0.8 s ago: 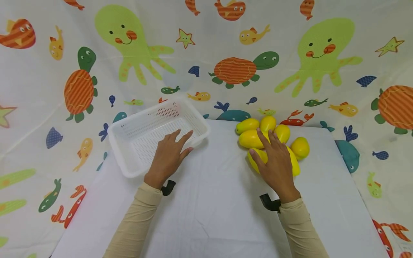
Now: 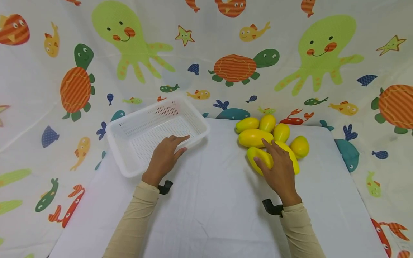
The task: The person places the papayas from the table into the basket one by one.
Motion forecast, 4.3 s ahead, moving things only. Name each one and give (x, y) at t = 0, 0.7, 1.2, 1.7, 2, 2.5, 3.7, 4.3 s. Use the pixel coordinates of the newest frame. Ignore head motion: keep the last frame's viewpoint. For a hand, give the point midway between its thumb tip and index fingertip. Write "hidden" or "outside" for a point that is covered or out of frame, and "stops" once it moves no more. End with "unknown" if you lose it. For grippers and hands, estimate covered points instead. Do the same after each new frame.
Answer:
white plastic basket: (158, 136) (157, 136) (158, 137) (160, 140) (162, 142) (166, 147) (175, 158) (179, 164)
left hand: (183, 144) (184, 146) (183, 148) (186, 152) (187, 155) (190, 162) (199, 180) (202, 190)
right hand: (256, 150) (255, 161) (256, 163) (255, 163) (254, 164) stops

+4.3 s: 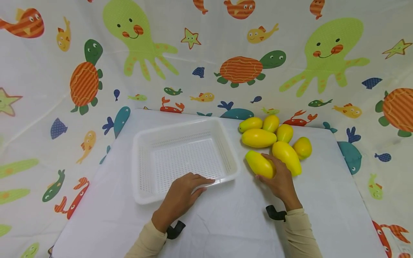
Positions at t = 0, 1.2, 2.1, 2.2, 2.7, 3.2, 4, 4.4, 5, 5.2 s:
white plastic basket: (184, 161) (189, 168) stops
large yellow papaya: (260, 165) (260, 160) (255, 145) (254, 144) (249, 141) (242, 138) (215, 135) (200, 138) (182, 142) (177, 144)
left hand: (206, 187) (208, 200) (177, 177) (170, 174) (146, 168) (138, 167) stops
right hand: (257, 166) (257, 161) (252, 146) (251, 145) (246, 142) (238, 139) (213, 136) (198, 138) (179, 143) (174, 146)

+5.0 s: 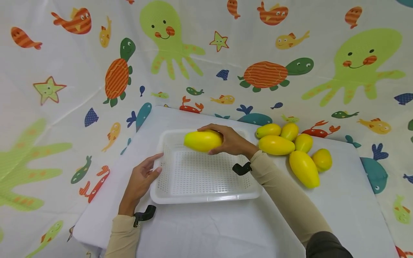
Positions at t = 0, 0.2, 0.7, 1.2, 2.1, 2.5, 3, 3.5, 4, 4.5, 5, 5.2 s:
large yellow papaya: (204, 141) (199, 143) (189, 147) (184, 151) (186, 152) (186, 152) (189, 155) stops
right hand: (199, 142) (194, 144) (184, 149) (179, 154) (180, 153) (181, 153) (187, 145) (218, 130) (257, 123) (270, 130) (270, 140) (269, 142)

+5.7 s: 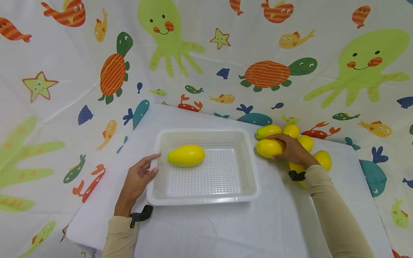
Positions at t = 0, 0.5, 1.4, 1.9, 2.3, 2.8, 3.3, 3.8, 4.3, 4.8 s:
large yellow papaya: (272, 148) (271, 145) (261, 133) (242, 131) (228, 135) (221, 143) (219, 148) stops
right hand: (266, 148) (267, 144) (256, 132) (239, 131) (222, 136) (215, 144) (213, 148) stops

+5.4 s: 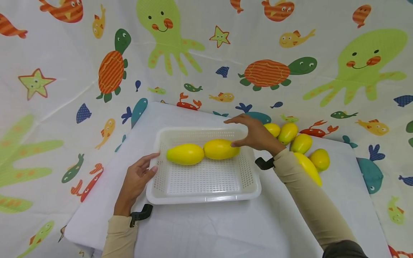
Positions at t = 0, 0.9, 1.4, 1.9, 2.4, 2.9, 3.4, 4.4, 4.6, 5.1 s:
small yellow papaya with green tip: (270, 130) (270, 130) (266, 131) (262, 135) (259, 126) (242, 125) (214, 137) (183, 161) (180, 164) (176, 170)
right hand: (225, 134) (260, 121) (261, 128) (258, 135) (253, 127) (236, 126) (208, 139) (176, 164) (173, 167) (169, 173)

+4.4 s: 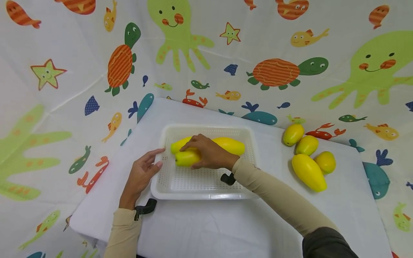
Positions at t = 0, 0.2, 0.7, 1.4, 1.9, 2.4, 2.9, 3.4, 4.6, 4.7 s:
small yellow papaya with green tip: (188, 158) (185, 161) (181, 167) (182, 169) (188, 166) stops
small yellow papaya: (293, 134) (293, 134) (293, 134) (293, 134) (293, 134) (293, 134) (293, 134) (295, 133) (278, 130) (276, 127)
right hand: (181, 161) (178, 164) (173, 169) (174, 171) (185, 157) (241, 115) (288, 113) (291, 126) (269, 127) (267, 125)

